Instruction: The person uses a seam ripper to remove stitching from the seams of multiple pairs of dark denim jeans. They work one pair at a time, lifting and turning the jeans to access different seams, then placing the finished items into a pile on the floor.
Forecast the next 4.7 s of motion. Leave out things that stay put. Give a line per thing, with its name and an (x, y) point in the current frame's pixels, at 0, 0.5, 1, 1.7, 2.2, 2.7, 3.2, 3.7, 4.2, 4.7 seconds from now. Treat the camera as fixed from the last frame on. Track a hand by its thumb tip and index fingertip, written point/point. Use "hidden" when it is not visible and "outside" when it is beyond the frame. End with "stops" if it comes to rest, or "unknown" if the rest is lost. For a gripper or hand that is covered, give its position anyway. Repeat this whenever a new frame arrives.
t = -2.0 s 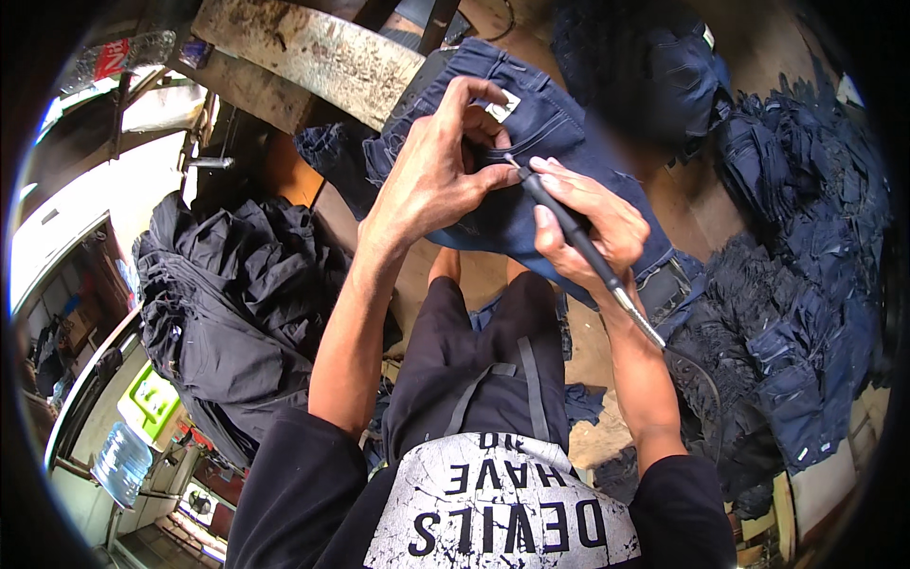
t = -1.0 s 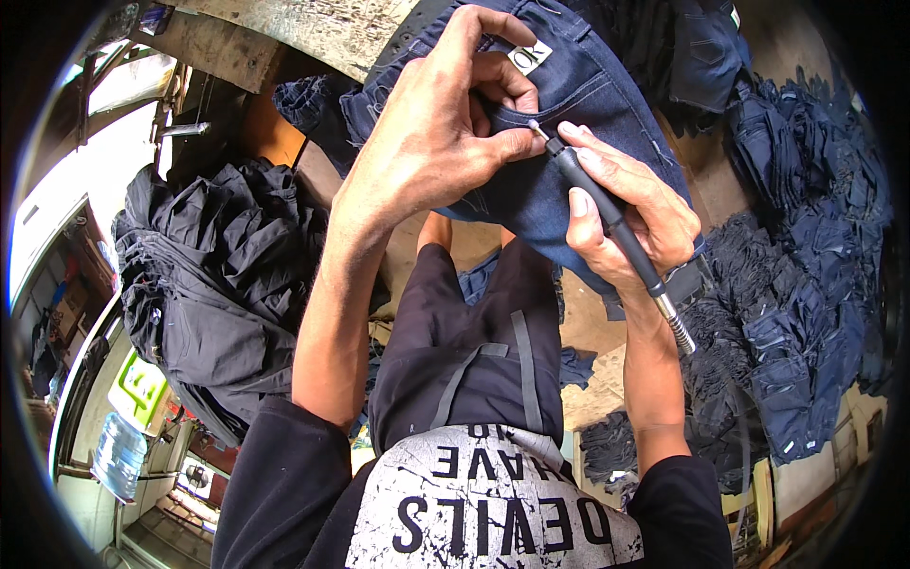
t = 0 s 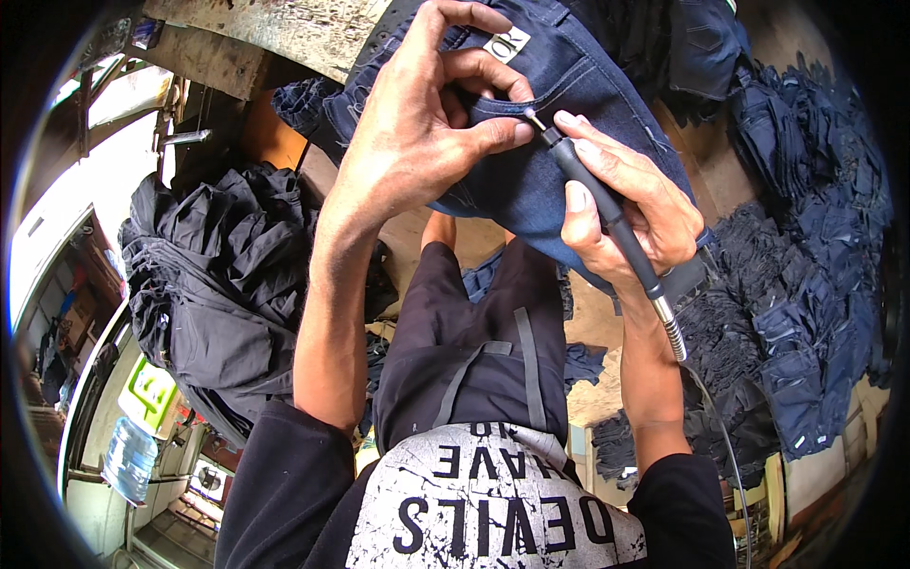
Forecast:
black pen-shaped rotary tool: (613, 216) (621, 217) (627, 219) (634, 214) (636, 211) (642, 205) (644, 201) (639, 208) (687, 291) (659, 221)
dark blue denim shorts: (540, 156) (545, 159) (551, 159) (555, 157) (558, 153) (560, 149) (562, 143) (553, 145) (543, 143) (554, 121)
left hand: (530, 133)/(502, 37) (529, 134)/(499, 32) (530, 133)/(497, 29) (527, 133)/(496, 28) (527, 138)/(502, 31) (535, 137)/(513, 32) (528, 141)/(522, 36) (519, 141)/(527, 37) (451, 148)/(349, 48) (487, 124)/(433, 63)
right hand: (580, 174)/(584, 135) (586, 174)/(593, 136) (593, 172)/(602, 135) (599, 169)/(613, 130) (602, 163)/(619, 128) (605, 160)/(626, 123) (609, 151)/(630, 122) (608, 154)/(626, 124) (683, 237)/(700, 221) (642, 180)/(689, 178)

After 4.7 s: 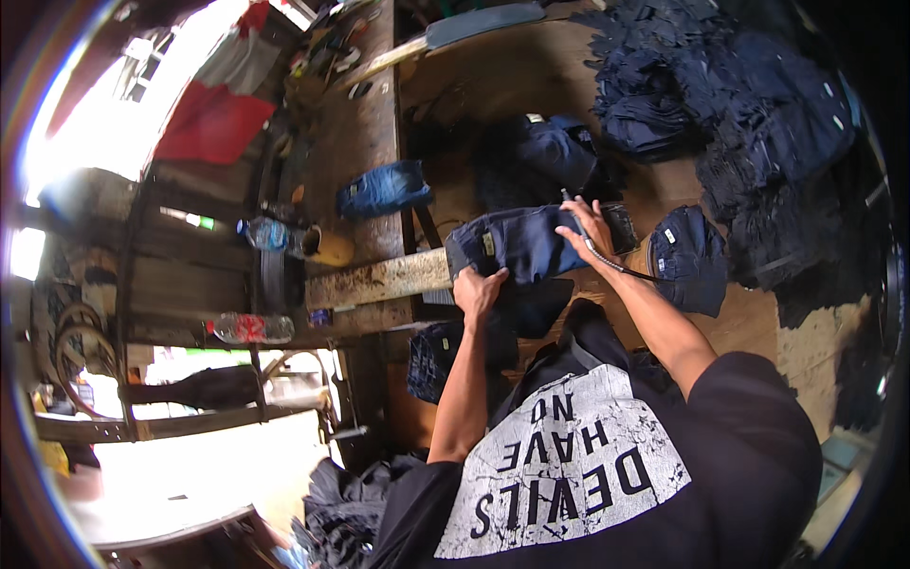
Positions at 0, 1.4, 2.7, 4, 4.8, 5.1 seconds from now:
black pen-shaped rotary tool: (583, 230) (570, 194) (550, 207) (556, 197) stops
dark blue denim shorts: (519, 249) (468, 277) (479, 276) (496, 278) stops
left hand: (504, 270)/(473, 271) (510, 211)/(498, 215) (536, 289)/(524, 291) (554, 278)/(544, 283) (562, 272)/(548, 275) (557, 275)/(556, 278)
right hand: (560, 230)/(565, 208) (538, 204)/(542, 186) (525, 224)/(522, 206) (531, 214)/(528, 203) (534, 224)/(528, 208) (534, 225)/(529, 206)

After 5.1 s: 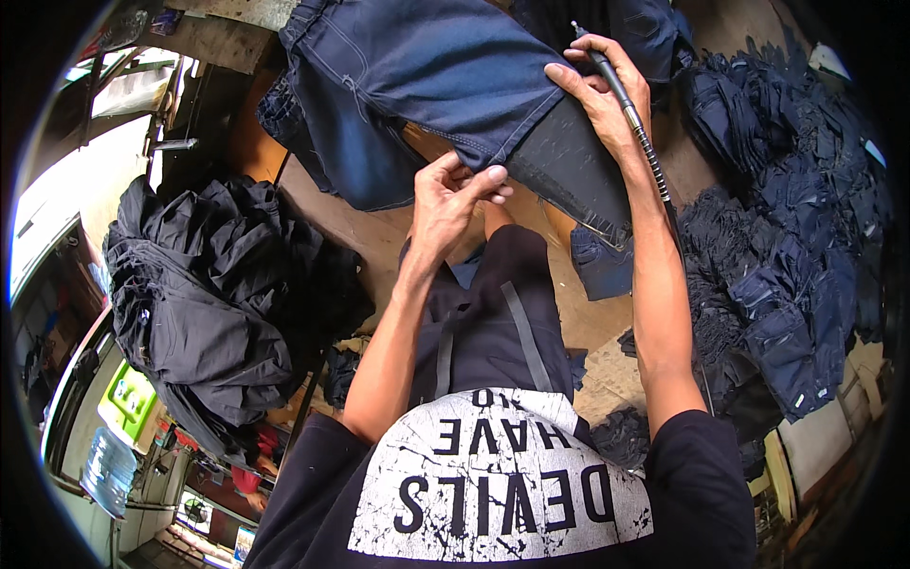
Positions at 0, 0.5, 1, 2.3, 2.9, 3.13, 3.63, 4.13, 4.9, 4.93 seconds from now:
black pen-shaped rotary tool: (617, 85) (620, 99) (590, 205) (586, 204) (586, 201) (579, 210) (608, 186) (591, 206) (604, 206) (605, 205)
dark blue denim shorts: (419, 78) (435, 84) (437, 94) (439, 100) (437, 101) (439, 100) (437, 96) hidden hidden hidden
left hand: (503, 164)/(498, 159) (494, 179)/(482, 156) (484, 175)/(484, 163) (473, 169)/(480, 166) (463, 171)/(472, 173) (471, 172)/(474, 170) (487, 151)/(475, 144) unknown
right hand: (548, 72)/(572, 45) (566, 72)/(588, 47) (559, 183)/(559, 160) (558, 178)/(557, 156) (564, 176)/(559, 152) (552, 188)/(548, 168) (581, 163)/(583, 139) (566, 187)/(560, 166) (581, 183)/(577, 159) (581, 182)/(578, 159)

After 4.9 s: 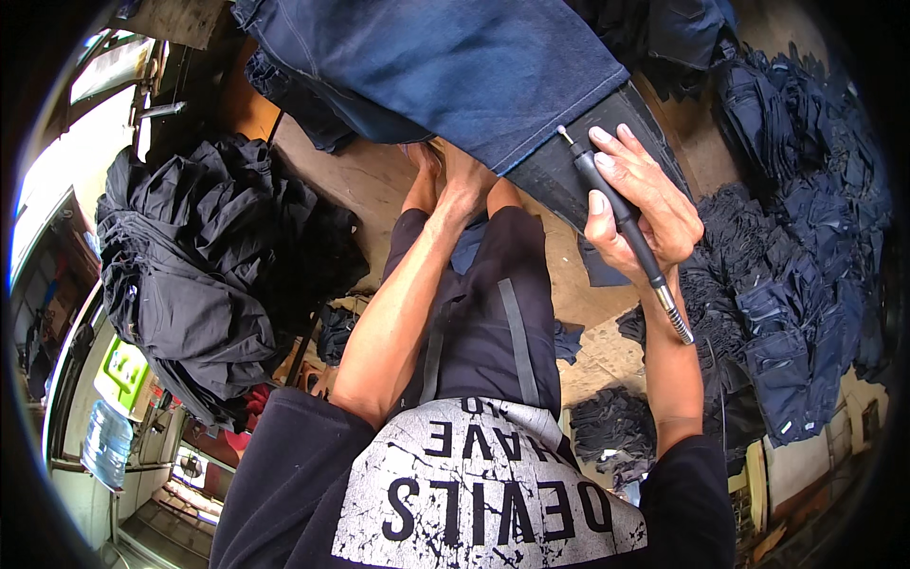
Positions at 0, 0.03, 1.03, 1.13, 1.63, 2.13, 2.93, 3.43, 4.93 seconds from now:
black pen-shaped rotary tool: (626, 222) (626, 222) (647, 194) (648, 191) (645, 195) (632, 210) (605, 223) (733, 205) (597, 147)
dark blue denim shorts: hidden hidden hidden hidden hidden hidden hidden (420, 19) outside
right hand: (600, 186)/(600, 158) (600, 185)/(601, 157) (629, 151)/(633, 120) (630, 149)/(636, 117) (628, 154)/(631, 122) (606, 174)/(606, 143) (578, 195)/(572, 165) (746, 155)/(719, 121) (556, 106)/(585, 75)

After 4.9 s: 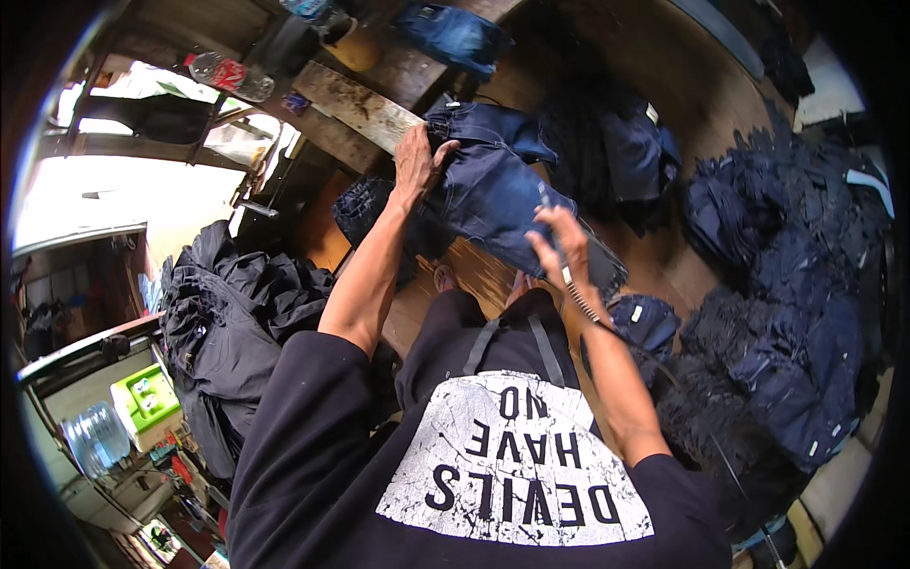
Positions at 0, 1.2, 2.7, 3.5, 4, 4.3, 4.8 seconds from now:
black pen-shaped rotary tool: (557, 245) (489, 223) (489, 213) (489, 208) (490, 206) (489, 204) (495, 210)
dark blue denim shorts: (495, 182) (484, 182) (480, 185) (478, 177) stops
left hand: (458, 142)/(430, 128) (455, 214)/(428, 179) stops
right hand: (538, 230)/(546, 212) (471, 215)/(467, 200) (476, 210)/(469, 192) (478, 205)/(471, 184) (478, 202)/(476, 183) stops

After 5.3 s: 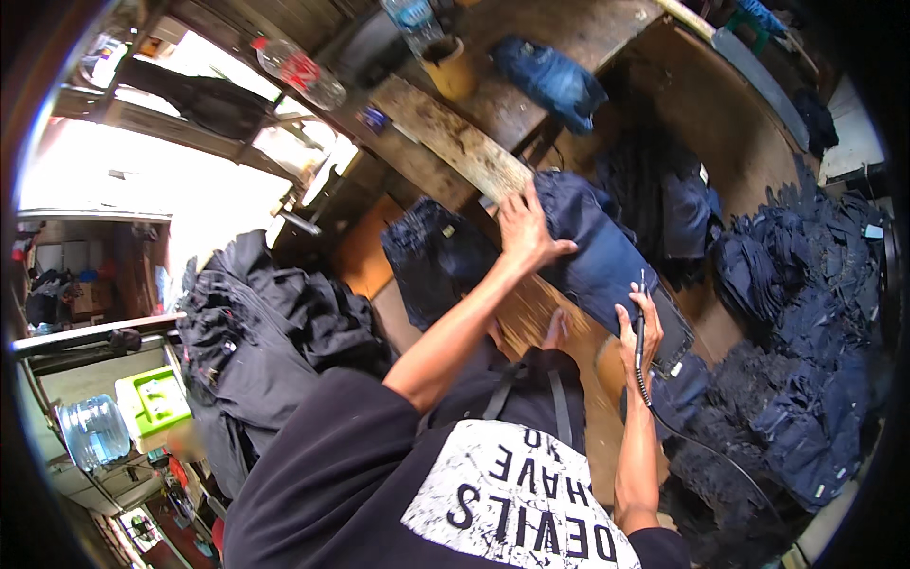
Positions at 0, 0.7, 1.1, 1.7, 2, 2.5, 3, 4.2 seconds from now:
black pen-shaped rotary tool: (641, 330) (622, 309) (655, 299) (643, 329) (659, 317) (641, 335) stops
dark blue denim shorts: (586, 249) (569, 228) (558, 231) (570, 250) (572, 255) (569, 262) stops
left hand: (571, 245)/(521, 182) (545, 189)/(526, 172) (556, 266)/(526, 261) (556, 322)/(552, 317) (579, 314)/(564, 293) (578, 314)/(574, 308) stops
right hand: (623, 303)/(633, 291) (597, 274)/(614, 260) (639, 271)/(635, 261) (627, 317)/(626, 303) (642, 306)/(645, 287) (625, 324)/(623, 311) stops

